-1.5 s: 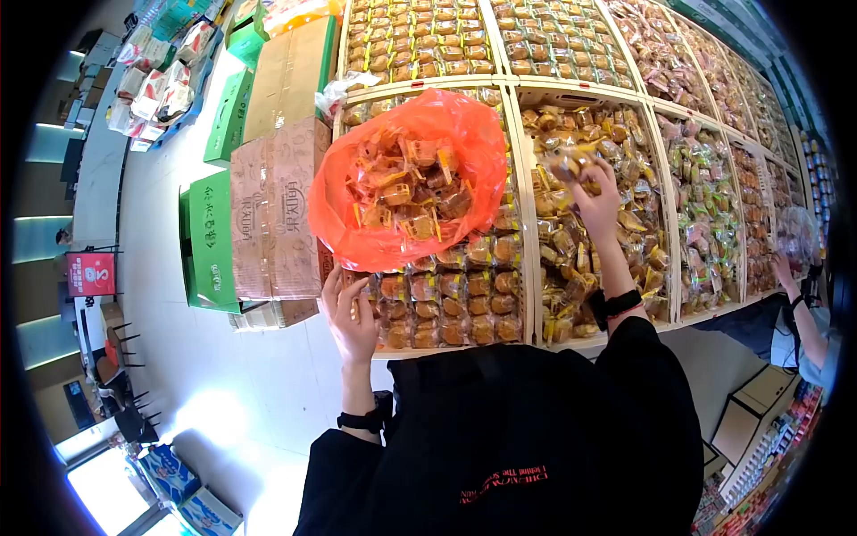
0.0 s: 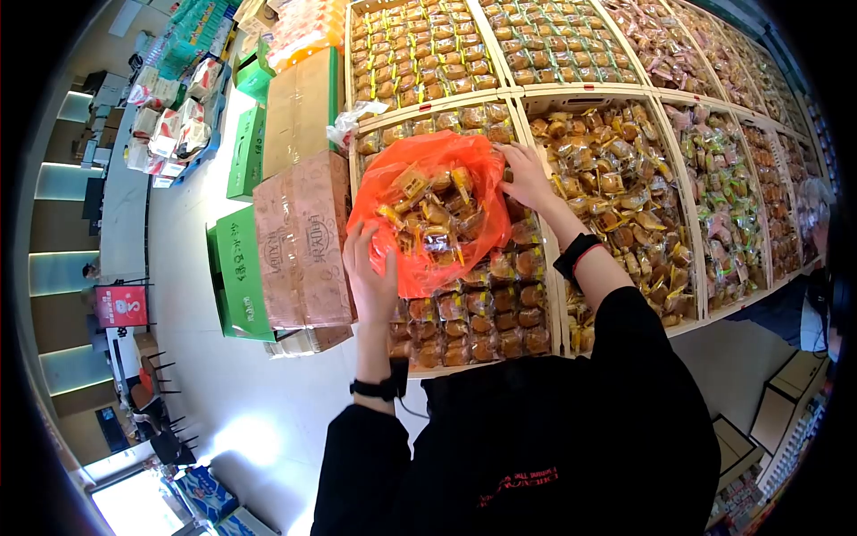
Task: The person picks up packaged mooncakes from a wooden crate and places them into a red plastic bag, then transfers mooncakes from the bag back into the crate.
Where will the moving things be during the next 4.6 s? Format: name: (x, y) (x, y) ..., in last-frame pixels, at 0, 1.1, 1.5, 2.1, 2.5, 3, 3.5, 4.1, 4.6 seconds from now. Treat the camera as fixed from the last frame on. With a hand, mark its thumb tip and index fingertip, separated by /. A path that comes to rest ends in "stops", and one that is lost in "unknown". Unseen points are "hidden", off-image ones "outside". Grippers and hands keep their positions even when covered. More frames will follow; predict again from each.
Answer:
red plastic bag: (430, 212) (439, 212) (439, 218) (430, 218) (418, 212) (435, 220) (408, 211) (420, 206) (418, 204)
wrapped mooncake: hidden hidden hidden (466, 302) (436, 227) hidden hidden hidden hidden
left hand: (389, 247)/(376, 223) (388, 247)/(375, 213) (375, 251)/(368, 250) (335, 245)/(340, 236) (302, 237)/(313, 214) (395, 291)/(376, 271) (377, 261)/(367, 253) (363, 262)/(351, 258) (497, 284)/(505, 264)
right hand: (501, 173)/(499, 140) (427, 256)/(414, 233) (452, 293)/(437, 278) (474, 301)/(470, 289) (437, 215)/(440, 216) (484, 295)/(473, 273) (435, 237)/(435, 228) (500, 207)/(502, 188) (589, 139)/(590, 134)

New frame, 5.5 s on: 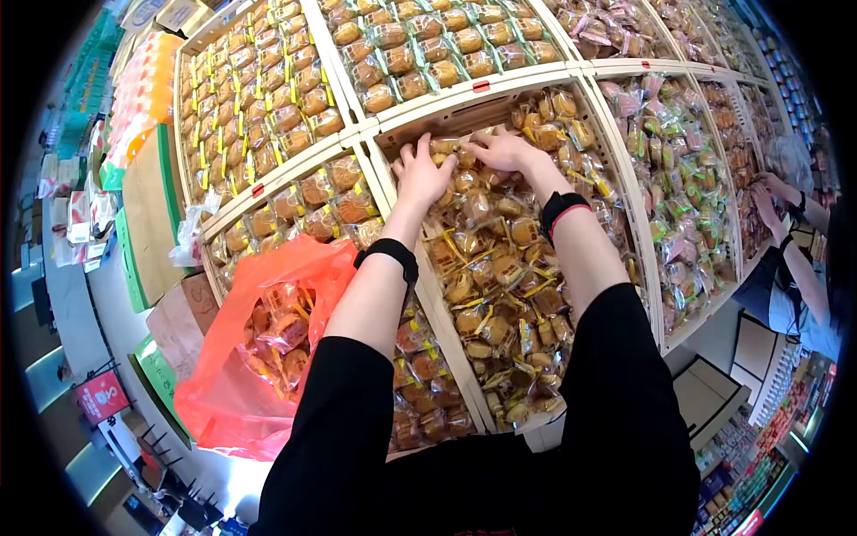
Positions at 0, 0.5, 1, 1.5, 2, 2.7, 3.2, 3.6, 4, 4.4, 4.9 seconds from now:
red plastic bag: (268, 346) (268, 346) (268, 346) (268, 346) (268, 346) (268, 346) (268, 346) (289, 319) (294, 307) (280, 371) (293, 347)
bunch of wrapped mooncakes: (465, 174) (498, 223) (492, 262) (569, 335) (217, 464) (260, 366) (268, 365) hidden hidden hidden hidden
left hand: (456, 155)/(429, 130) (482, 207)/(448, 181) (481, 243)/(464, 216) (565, 361)/(531, 267) (247, 491)/(171, 439) (264, 397)/(239, 360) (252, 413)/(204, 389) (228, 420)/(187, 409) (241, 442)/(191, 417) (237, 477)/(195, 441) (411, 475)/(398, 442)
right hand: (464, 142)/(473, 131) (476, 179)/(492, 196) (523, 218)/(493, 215) (636, 340)/(610, 279) (255, 489)/(208, 412) (280, 363)/(261, 332) (292, 322)/(286, 279) (324, 209)/(301, 188) (307, 203)/(293, 166) (234, 451)/(202, 377) (556, 315)/(546, 284)

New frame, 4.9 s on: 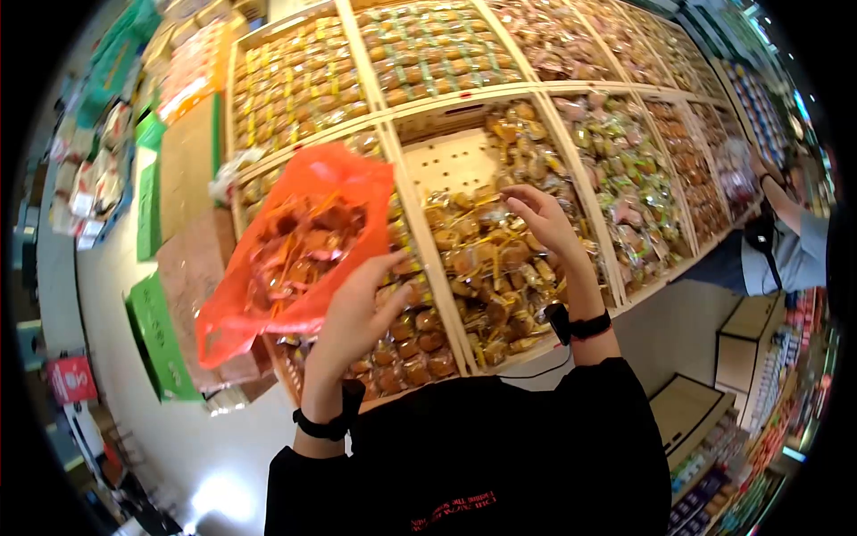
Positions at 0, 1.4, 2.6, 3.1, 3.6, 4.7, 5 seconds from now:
bunch of wrapped mooncakes: hidden hidden (487, 179) (497, 188) (539, 167) (286, 253) (286, 247)
left hand: (408, 289)/(401, 254) (467, 233)/(463, 208) (463, 167)/(438, 166) (489, 168)/(464, 160) (547, 170)/(517, 130) (275, 258)/(259, 245) (274, 261)/(246, 241)
right hand: (511, 197)/(504, 187) (472, 150)/(471, 148) (499, 140)/(494, 165) (514, 158)/(498, 173) (572, 164)/(550, 155) (288, 227)/(297, 210) (328, 258)/(335, 241)

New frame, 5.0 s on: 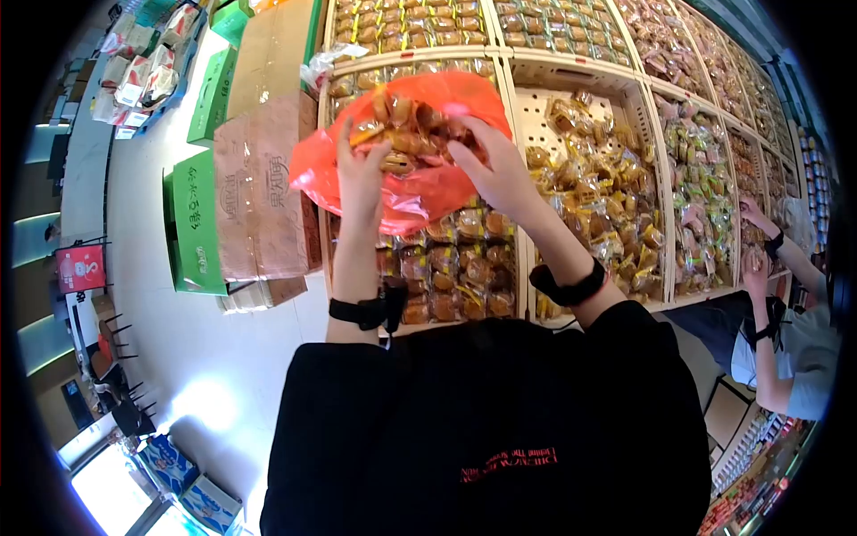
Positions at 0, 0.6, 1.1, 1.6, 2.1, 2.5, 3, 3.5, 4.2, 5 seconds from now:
red plastic bag: (399, 150) (399, 150) (399, 151) (404, 150) (381, 139) (380, 127) (394, 144) (389, 141) (390, 145) (399, 143)
bunch of wrapped mooncakes: (404, 131) (408, 155) hidden hidden hidden hidden hidden hidden hidden hidden
wrapped mooncake: hidden (468, 274) (470, 168) (406, 146) hidden hidden hidden hidden hidden hidden
wrapped mooncake: hidden hidden hidden hidden (481, 256) (481, 256) (477, 272) (462, 281) hidden hidden
left hand: (389, 141)/(353, 116) (359, 232)/(352, 209) (357, 187)/(310, 164) (333, 183)/(330, 176) (224, 147)/(230, 139) (196, 115)/(205, 103) (249, 215)/(257, 204) (274, 229)/(267, 191) (319, 170)/(320, 144) (330, 116)/(337, 100)
right hand: (454, 152)/(458, 142) (479, 291)/(466, 271) (492, 180)/(489, 153) (443, 98)/(433, 71) (467, 27)/(464, 30) (502, 14)/(489, 17) (477, 272)/(479, 248) (467, 276)/(470, 265) (424, 64)/(412, 39) (439, 89)/(417, 71)

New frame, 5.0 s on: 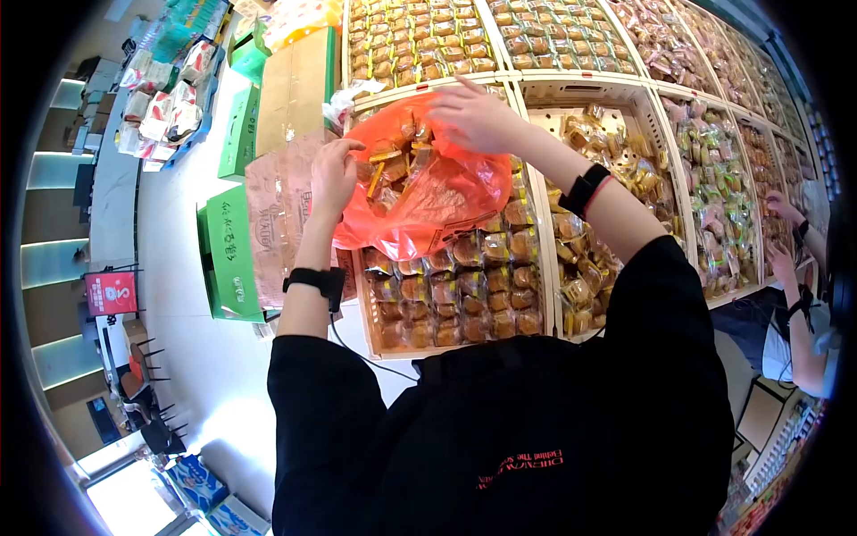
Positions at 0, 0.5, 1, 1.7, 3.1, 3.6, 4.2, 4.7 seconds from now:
bunch of wrapped mooncakes: hidden hidden hidden (604, 229) (674, 196) (413, 138) (412, 177) (404, 175)
left hand: (355, 154)/(360, 138) (453, 265)/(459, 249) (568, 269)/(573, 227) (600, 192)/(566, 182) (673, 207)/(664, 154) (411, 149)/(368, 102) (380, 163)/(373, 138) (337, 154)/(331, 128)
right hand: (453, 122)/(431, 106) (520, 190)/(499, 179) (627, 237)/(638, 219) (637, 216)/(630, 208) (702, 219)/(684, 195) (420, 144)/(411, 88) (427, 172)/(422, 140) (435, 155)/(428, 130)

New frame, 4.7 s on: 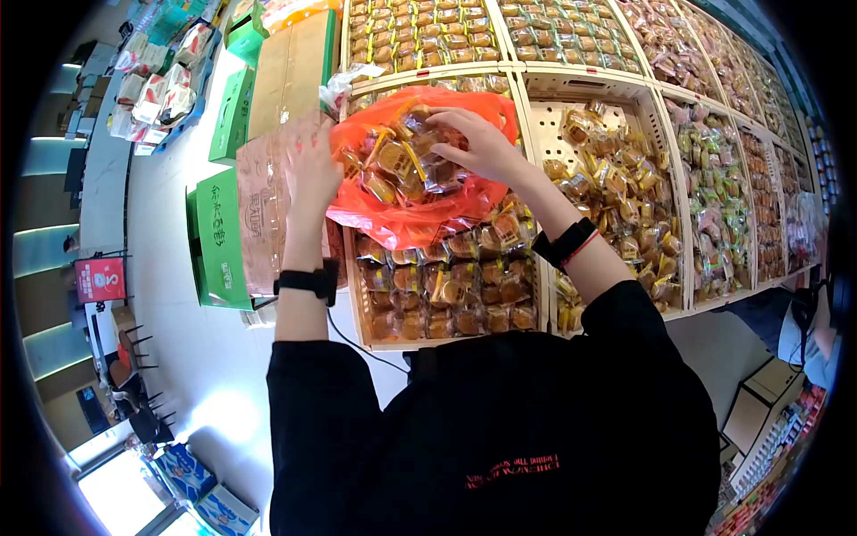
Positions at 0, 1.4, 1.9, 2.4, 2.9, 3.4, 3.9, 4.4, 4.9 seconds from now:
red plastic bag: (418, 167) (408, 171) (408, 171) (411, 168) (418, 157) (424, 158) (420, 152) (413, 151) (408, 164)
wrapped mooncake: (506, 225) (526, 167) (396, 143) hidden hidden hidden hidden hidden hidden
wrapped mooncake: hidden (514, 287) (503, 290) (395, 128) hidden hidden hidden hidden hidden
wrapped mooncake: hidden hidden hidden hidden hidden hidden (584, 257) (434, 186) (411, 179)
left hand: (333, 138)/(329, 109) (509, 302)/(510, 280) (496, 305)/(493, 279) (394, 138)/(373, 106) (417, 128)/(407, 103) (400, 206)/(400, 184) (346, 223)/(321, 200) (366, 228)/(358, 209) (353, 249)/(350, 225)
right hand: (437, 142)/(430, 115) (518, 186)/(530, 149) (388, 163)/(389, 127) (464, 107)/(478, 97) (459, 64)/(446, 61) (578, 259)/(581, 230) (585, 273)/(586, 255) (450, 202)/(438, 197) (423, 192)/(419, 164)

